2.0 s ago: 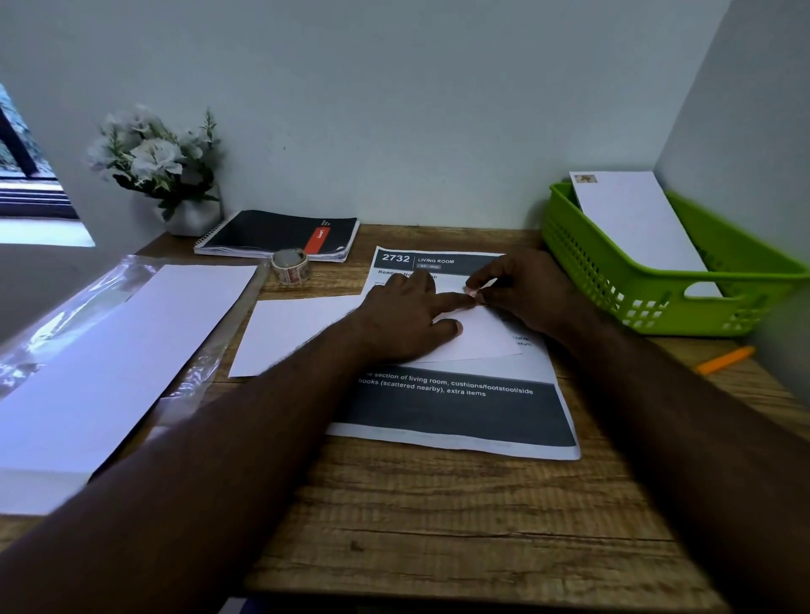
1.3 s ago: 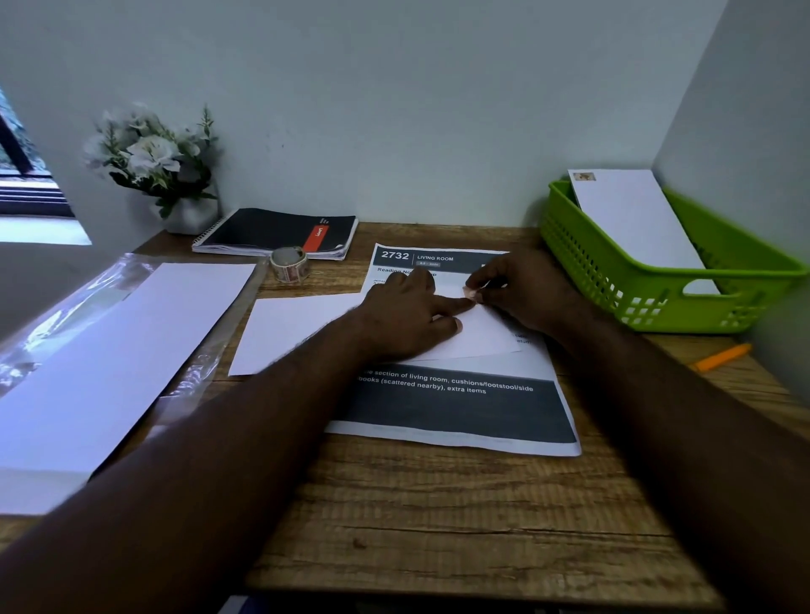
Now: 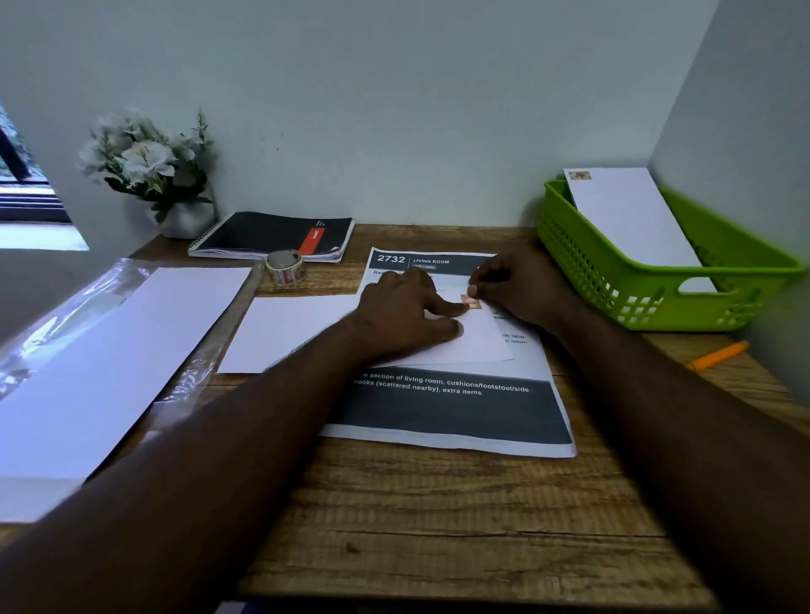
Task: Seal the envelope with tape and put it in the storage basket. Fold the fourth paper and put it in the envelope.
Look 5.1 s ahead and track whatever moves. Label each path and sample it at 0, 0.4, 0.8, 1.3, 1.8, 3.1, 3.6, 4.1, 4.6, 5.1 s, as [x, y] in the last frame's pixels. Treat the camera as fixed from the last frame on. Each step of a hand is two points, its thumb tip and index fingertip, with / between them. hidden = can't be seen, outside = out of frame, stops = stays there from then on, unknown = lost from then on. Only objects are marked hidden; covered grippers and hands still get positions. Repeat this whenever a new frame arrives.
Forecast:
small orange stamp sticker: [471, 301] [471, 302] [469, 303] [472, 302] [475, 273] [584, 115] [583, 145] [583, 175] stops
long white envelope: [367, 329] [367, 329] [367, 329] [367, 325] [364, 312] [658, 179] [644, 200] [631, 222] stops
printed paper sheet: [445, 366] [445, 366] [445, 366] [445, 366] [445, 366] [445, 366] [445, 366] [445, 366] [436, 332] [437, 351]
left hand: [463, 320]/[468, 302] [464, 321]/[465, 312] [460, 314]/[463, 299] [458, 317]/[438, 245] [410, 262]/[404, 256] unknown
right hand: [470, 288]/[470, 286] [458, 286]/[473, 283] [469, 305]/[473, 274] [468, 305]/[469, 288] [493, 295]/[468, 230] [724, 222]/[724, 193] unknown

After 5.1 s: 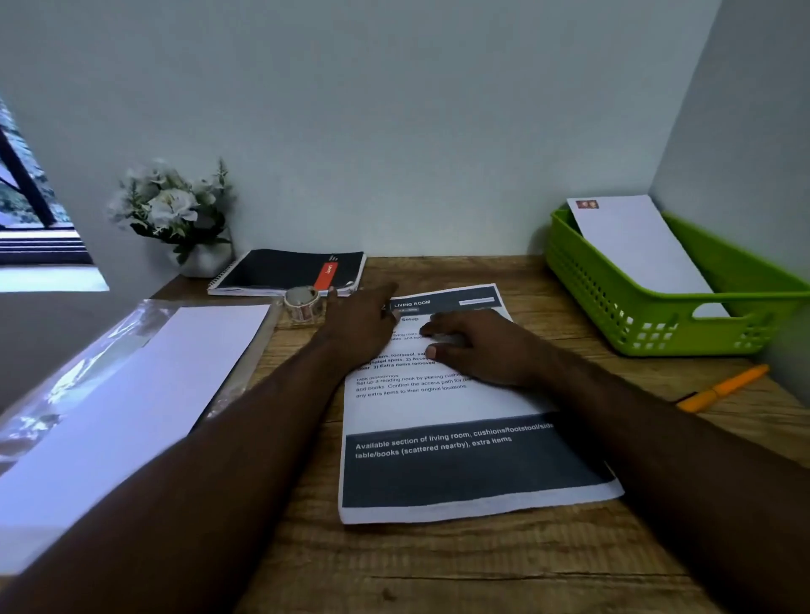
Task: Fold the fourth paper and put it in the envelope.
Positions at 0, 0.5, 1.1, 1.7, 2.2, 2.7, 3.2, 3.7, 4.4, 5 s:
printed paper sheet: [452, 380] [431, 357] [437, 367] [440, 368] [440, 368] [435, 369] [443, 332] [439, 327] [430, 332] [441, 331]
left hand: [396, 305]/[395, 278] [379, 275]/[392, 257] [403, 316]/[417, 309] [388, 311]/[389, 308] [413, 315]/[429, 304] [379, 305]/[378, 300] [393, 285]/[403, 261] [393, 299]/[413, 293] [422, 314]/[412, 299] [414, 313]/[411, 292]
right hand: [428, 347]/[421, 326] [468, 271]/[457, 266] [438, 313]/[427, 312] [481, 305]/[477, 312] [440, 314]/[441, 307] [446, 315]/[458, 307] [457, 272]/[468, 267] [462, 293]/[461, 287] [430, 316]/[420, 296] [492, 306]/[496, 300]

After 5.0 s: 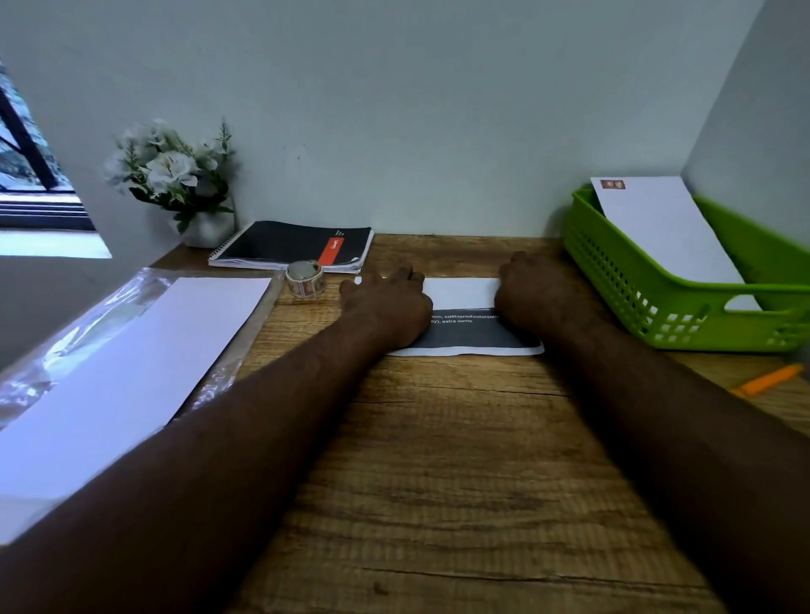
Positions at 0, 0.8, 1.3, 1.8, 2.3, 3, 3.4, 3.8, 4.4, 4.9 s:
printed paper sheet: [448, 314] [441, 313] [437, 314] [451, 321] [441, 293] [437, 304] [443, 301] [443, 302] [432, 304] [441, 320]
left hand: [420, 293]/[418, 271] [400, 291]/[394, 278] [394, 285]/[393, 272] [421, 268]/[423, 262] [417, 296]/[425, 292] [425, 289]/[427, 277] [422, 294]/[422, 280] [422, 297]/[444, 275] [363, 287]/[360, 277] [420, 293]/[402, 285]
right hand: [504, 289]/[508, 283] [453, 285]/[454, 279] [442, 297]/[449, 269] [447, 302]/[455, 274] [459, 299]/[455, 291] [442, 293]/[428, 282] [464, 287]/[470, 286] [477, 272]/[480, 267] [449, 291]/[444, 273] [455, 310]/[451, 291]

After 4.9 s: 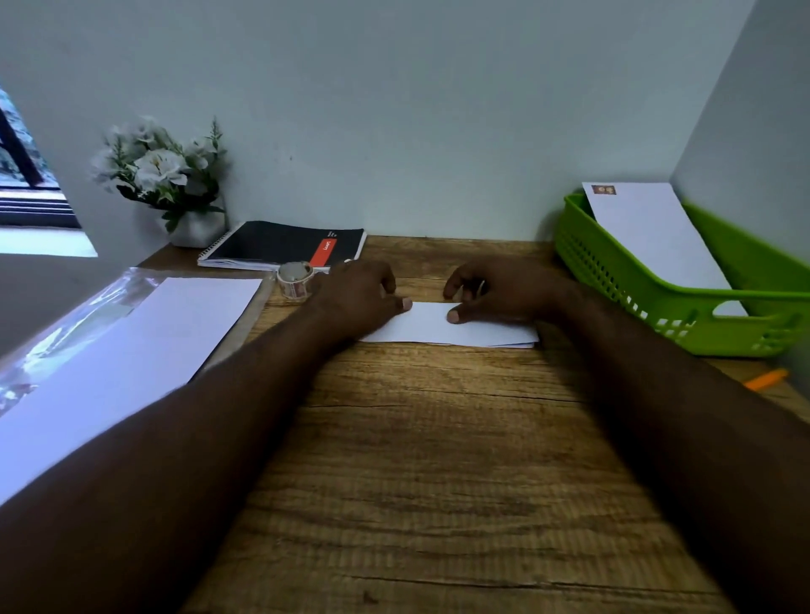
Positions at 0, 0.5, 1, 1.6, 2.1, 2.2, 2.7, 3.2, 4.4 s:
printed paper sheet: [433, 323] [426, 266] [422, 294] [427, 298] [427, 304] [426, 303] [427, 305] [424, 306] [409, 308]
left hand: [412, 296]/[395, 288] [418, 275]/[410, 273] [416, 301]/[414, 276] [417, 301]/[419, 279] [408, 307]/[431, 261] [406, 304]/[427, 261] [421, 299]/[420, 278] [424, 298]/[419, 275] [372, 278]/[383, 260]
right hand: [447, 313]/[444, 294] [459, 258]/[462, 258] [422, 299]/[416, 304] [490, 275]/[480, 276] [480, 284]/[476, 280] [482, 286]/[475, 279] [469, 288]/[458, 276] [434, 293]/[433, 286] [416, 301]/[415, 280]

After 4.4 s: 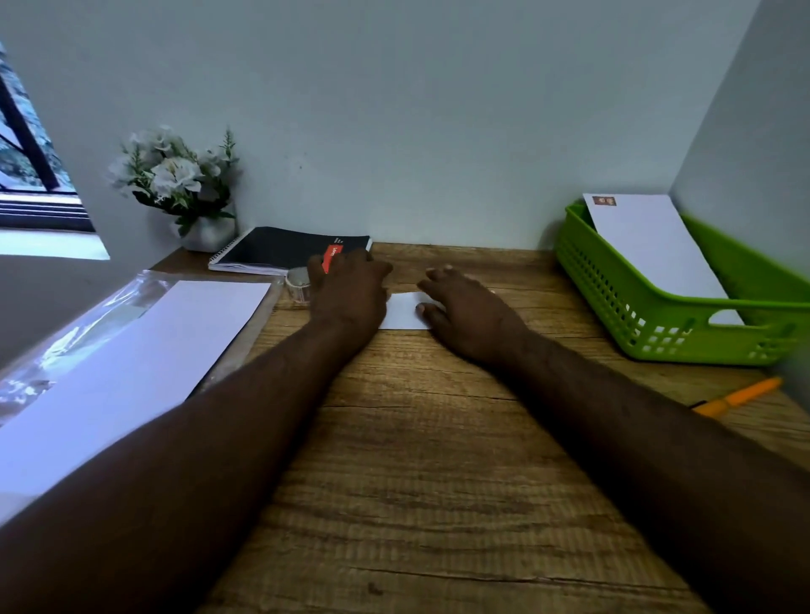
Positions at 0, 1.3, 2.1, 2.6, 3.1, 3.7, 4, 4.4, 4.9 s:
long white envelope: [134, 367] [98, 377] [343, 237] [351, 240] [347, 242] [319, 225] [308, 225] [334, 220] [295, 247]
left hand: [378, 282]/[388, 265] [261, 318]/[220, 309] [279, 145]/[286, 140] [340, 243]/[330, 228] [330, 222]/[321, 215] [304, 191]/[339, 201] [297, 191]/[335, 205] [327, 191]/[373, 217] [220, 181]/[273, 186]
right hand: [420, 305]/[419, 285] [330, 339]/[335, 303] [406, 259]/[387, 264] [401, 288]/[399, 250] [413, 276]/[405, 247] [410, 239]/[421, 251] [362, 297]/[380, 262] [367, 335]/[366, 285] [347, 377]/[345, 302]

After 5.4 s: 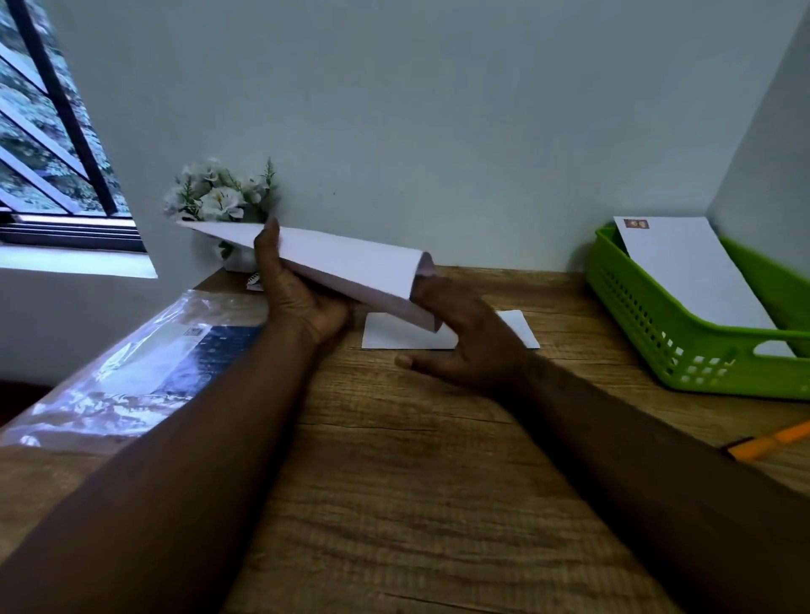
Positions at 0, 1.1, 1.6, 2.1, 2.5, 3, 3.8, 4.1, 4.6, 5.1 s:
printed paper sheet: [445, 333] hidden [494, 300] [464, 312] [420, 312] [417, 308] hidden hidden hidden hidden
long white envelope: [332, 261] hidden hidden [309, 269] [321, 269] [314, 269] [360, 280] [403, 275] [419, 310] [421, 309]

